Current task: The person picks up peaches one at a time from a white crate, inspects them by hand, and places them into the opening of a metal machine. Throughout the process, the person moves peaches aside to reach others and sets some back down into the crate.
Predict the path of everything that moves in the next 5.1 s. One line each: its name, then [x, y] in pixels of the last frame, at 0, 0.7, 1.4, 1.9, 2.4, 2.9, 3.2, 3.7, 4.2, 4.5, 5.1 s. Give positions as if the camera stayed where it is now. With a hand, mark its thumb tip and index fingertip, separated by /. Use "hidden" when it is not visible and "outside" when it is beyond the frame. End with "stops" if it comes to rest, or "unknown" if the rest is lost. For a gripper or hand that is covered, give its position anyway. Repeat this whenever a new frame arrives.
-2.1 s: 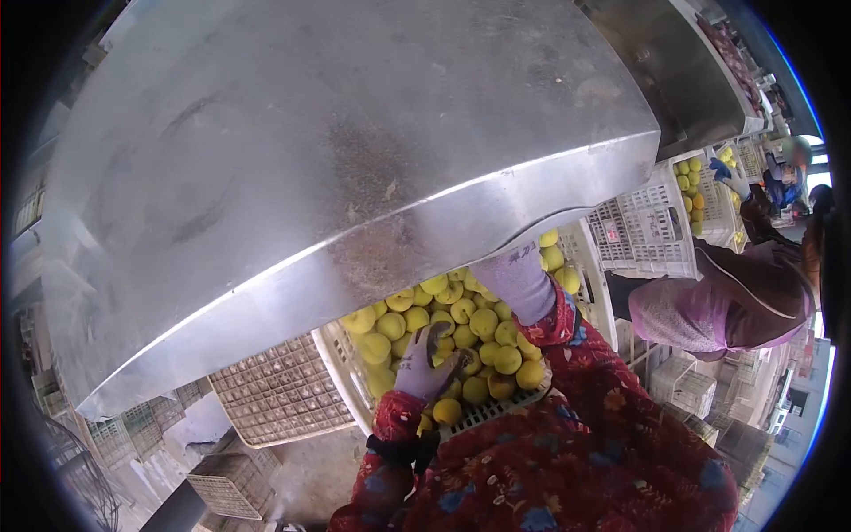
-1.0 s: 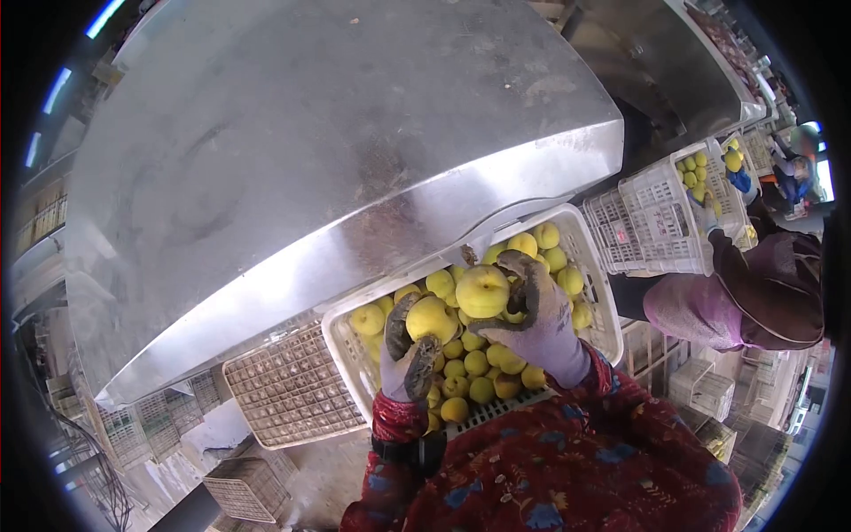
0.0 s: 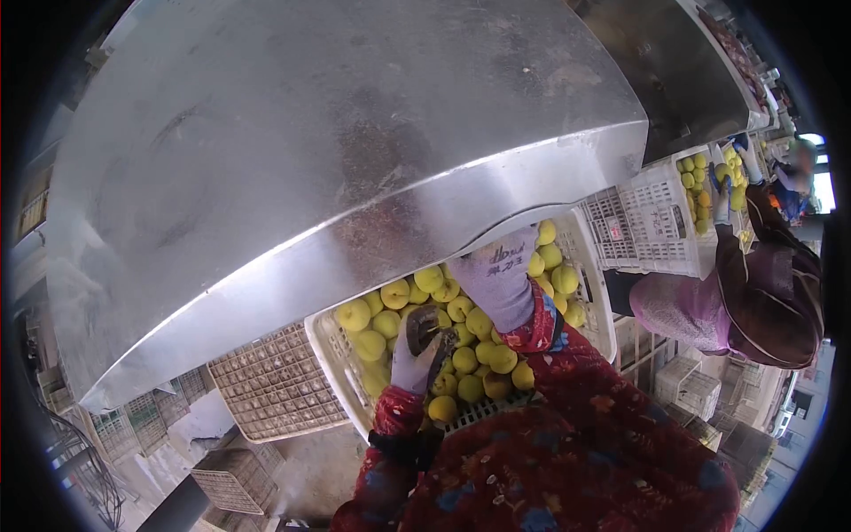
blemished yellow peach: hidden hidden [419, 334] [459, 286] hidden hidden hidden hidden hidden hidden hidden
green peach: hidden hidden hidden hidden hidden [512, 329] [491, 335] hidden hidden hidden hidden
yellow peach: hidden hidden hidden hidden hidden hidden [446, 355] [435, 316] [463, 256] hidden hidden
left hand: [441, 336]/[429, 309] [500, 390]/[481, 365] [440, 369]/[398, 303] [471, 343]/[421, 264] [467, 405]/[463, 369] [446, 418]/[454, 402] [427, 369]/[422, 333] [423, 345]/[403, 293] [414, 321]/[402, 279] [474, 378]/[474, 354] [460, 375]/[440, 337]
right hand: [440, 241]/[479, 196] [474, 334]/[467, 294] [456, 251]/[485, 206] [461, 320]/[484, 259] [485, 306]/[491, 258] [513, 360]/[513, 302] [488, 377]/[501, 308] [444, 238]/[478, 193] [447, 274]/[476, 230] [468, 270]/[486, 231] [491, 363]/[497, 308]

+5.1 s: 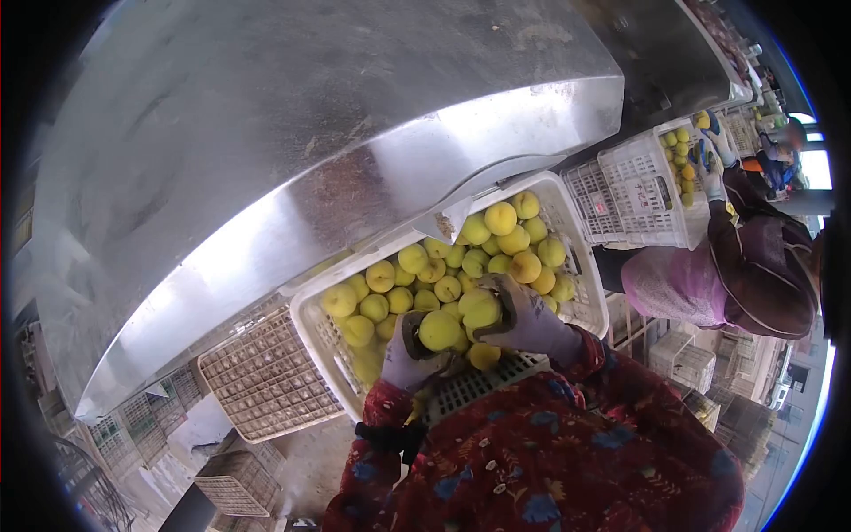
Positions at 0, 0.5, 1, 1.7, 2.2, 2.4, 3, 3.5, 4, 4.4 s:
yellow-green peach: [439, 330] [417, 310] [445, 243] hidden hidden hidden hidden hidden hidden hidden
golden peach: [484, 354] [484, 354] [484, 354] [445, 350] [434, 340] [423, 329] [430, 269] hidden hidden hidden
pale green peach: hidden hidden hidden hidden [471, 309] [474, 274] hidden hidden hidden hidden
left hand: [451, 353]/[428, 316] [430, 347]/[390, 295] [409, 301]/[393, 260] [450, 365]/[437, 330] [445, 373]/[423, 305] [446, 372]/[406, 292] [427, 295]/[402, 250] [410, 310]/[404, 289] [454, 374]/[445, 342] [375, 340]/[379, 306]
right hand: [481, 338]/[484, 282] [434, 218]/[462, 171] [441, 272]/[469, 215] [440, 303]/[447, 271] [468, 351]/[491, 284] [465, 314]/[500, 249] [435, 309]/[448, 241] [431, 222]/[450, 184] [410, 280]/[417, 254] [442, 308]/[434, 268]

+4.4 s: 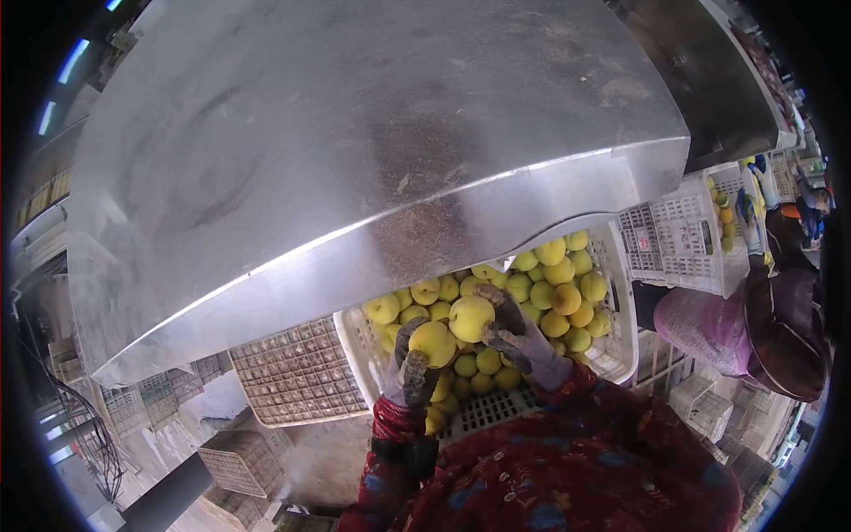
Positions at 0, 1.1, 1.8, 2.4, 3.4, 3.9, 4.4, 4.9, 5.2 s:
yellow peach: [431, 344] [490, 271] hidden hidden hidden hidden hidden hidden hidden
yellow-green peach: hidden hidden [453, 337] [435, 349] hidden hidden hidden hidden hidden
yellow peach: [382, 307] [382, 307] [382, 307] [382, 307] [380, 306] [409, 318] [445, 348] [468, 313] [519, 251]
left hand: [417, 354]/[424, 321] [434, 302]/[463, 286] [456, 344]/[443, 327] [450, 374]/[442, 312] [414, 322]/[400, 296] [422, 329]/[394, 304] [434, 368]/[441, 319] [473, 339]/[445, 291] [466, 321]/[455, 285]
right hand: [487, 333]/[483, 292] [468, 301]/[514, 246] [478, 301]/[464, 281] [497, 343]/[538, 288] [495, 297]/[503, 280] [475, 301]/[472, 275] [482, 349]/[533, 291] [489, 356]/[526, 291] [490, 273]/[545, 241]

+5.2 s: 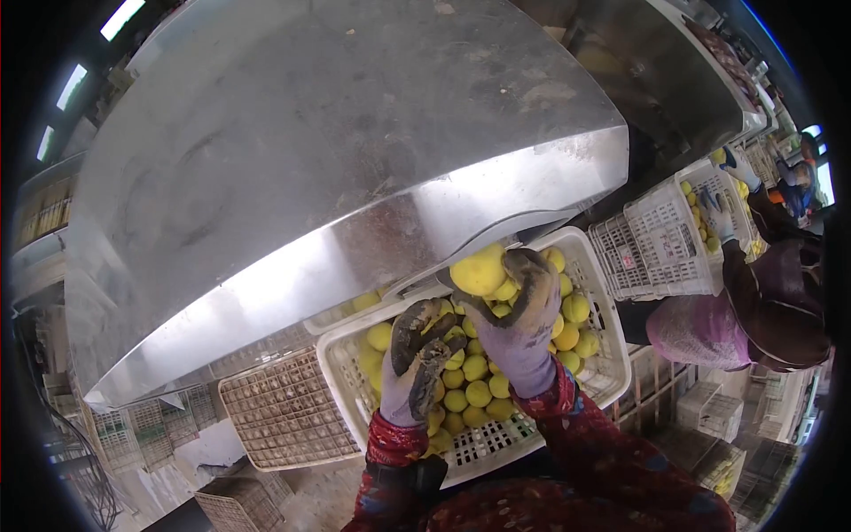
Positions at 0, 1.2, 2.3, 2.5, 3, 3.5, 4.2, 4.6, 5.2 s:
yellow-green peach: hidden hidden [437, 342] [424, 336] [459, 308] hidden hidden hidden hidden
yellow-green peach: hidden hidden [443, 392] [432, 396] [451, 376] [432, 322] hidden hidden hidden
yellow peach: hidden hidden hidden hidden hidden hidden [531, 289] [529, 294] [495, 363]
left hand: [438, 344]/[426, 311] [417, 361]/[396, 333] [417, 354]/[423, 322] [385, 357]/[422, 326] [442, 335]/[444, 307] [410, 323]/[424, 293] [426, 382]/[416, 350] [420, 377]/[405, 339] [454, 393]/[423, 343]
right hand: [457, 294]/[505, 257] [441, 267]/[467, 216] [481, 323]/[518, 269] [461, 267]/[489, 217] [455, 343]/[476, 280] [460, 335]/[481, 270] [528, 311]/[546, 267] [527, 311]/[546, 267] [481, 401]/[517, 327]

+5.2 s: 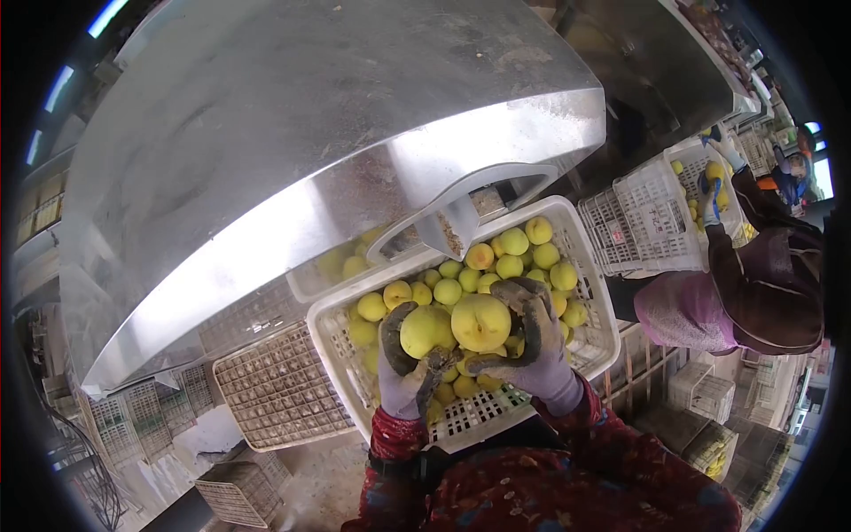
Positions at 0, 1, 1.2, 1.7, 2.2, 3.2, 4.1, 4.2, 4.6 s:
green peach: hidden hidden hidden [473, 299] [458, 310] hidden hidden hidden hidden
pale green peach: hidden hidden hidden hidden hidden hidden [441, 304] [438, 320] [454, 227]
golden peach: hidden [453, 340] [453, 340] [453, 340] [453, 340] [453, 340] [427, 367] stops
left hand: [440, 354]/[410, 305] [425, 328]/[407, 297] [435, 393]/[428, 369] [423, 366]/[417, 343] [435, 352]/[427, 306] [446, 358]/[428, 325] [423, 361]/[414, 339] [422, 364]/[414, 338] [398, 369]/[393, 331]
right hand: [467, 361]/[501, 286] [428, 231]/[459, 187] [463, 241]/[483, 205] [481, 307]/[477, 275] [456, 344]/[482, 282] [438, 227]/[474, 184] [433, 327]/[441, 279] [437, 355]/[444, 298] [446, 258]/[479, 208]

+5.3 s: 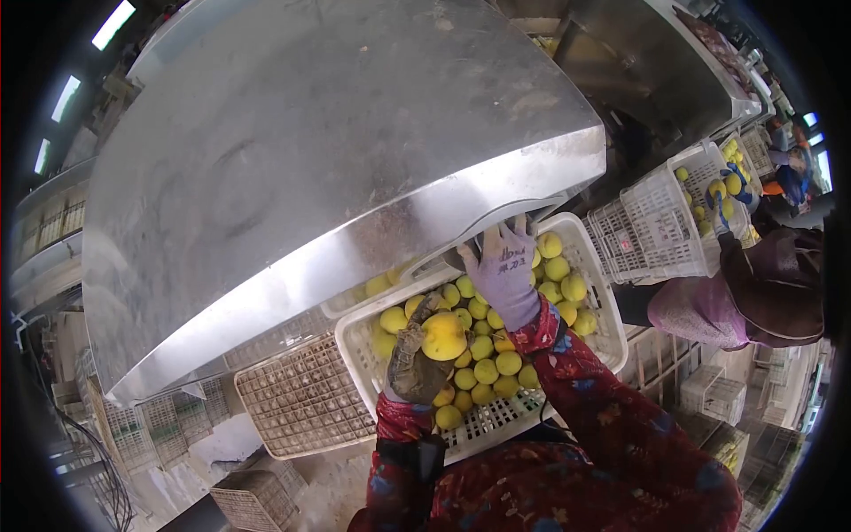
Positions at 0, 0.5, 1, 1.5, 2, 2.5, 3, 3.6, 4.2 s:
golden peach: [444, 335] [459, 307] [469, 284] hidden hidden hidden hidden hidden hidden
yellow-green peach: hidden hidden hidden hidden [470, 327] [478, 264] hidden hidden hidden
yellow peach with leaves: hidden hidden hidden hidden [432, 340] [434, 320] [458, 307] hidden hidden
left hand: [416, 331]/[438, 299] [434, 326]/[435, 286] [443, 314]/[443, 288] [430, 343]/[401, 322] [449, 348]/[427, 336] [430, 328]/[421, 293] [417, 302]/[452, 283] [417, 329]/[392, 319] [420, 328]/[403, 317]
right hand: [462, 243]/[483, 211] [456, 347]/[470, 279] [461, 317]/[494, 264] [467, 267]/[482, 243] [473, 349]/[474, 310] [465, 291]/[503, 243] [457, 339]/[478, 286] [463, 302]/[476, 275] [481, 330]/[484, 300]

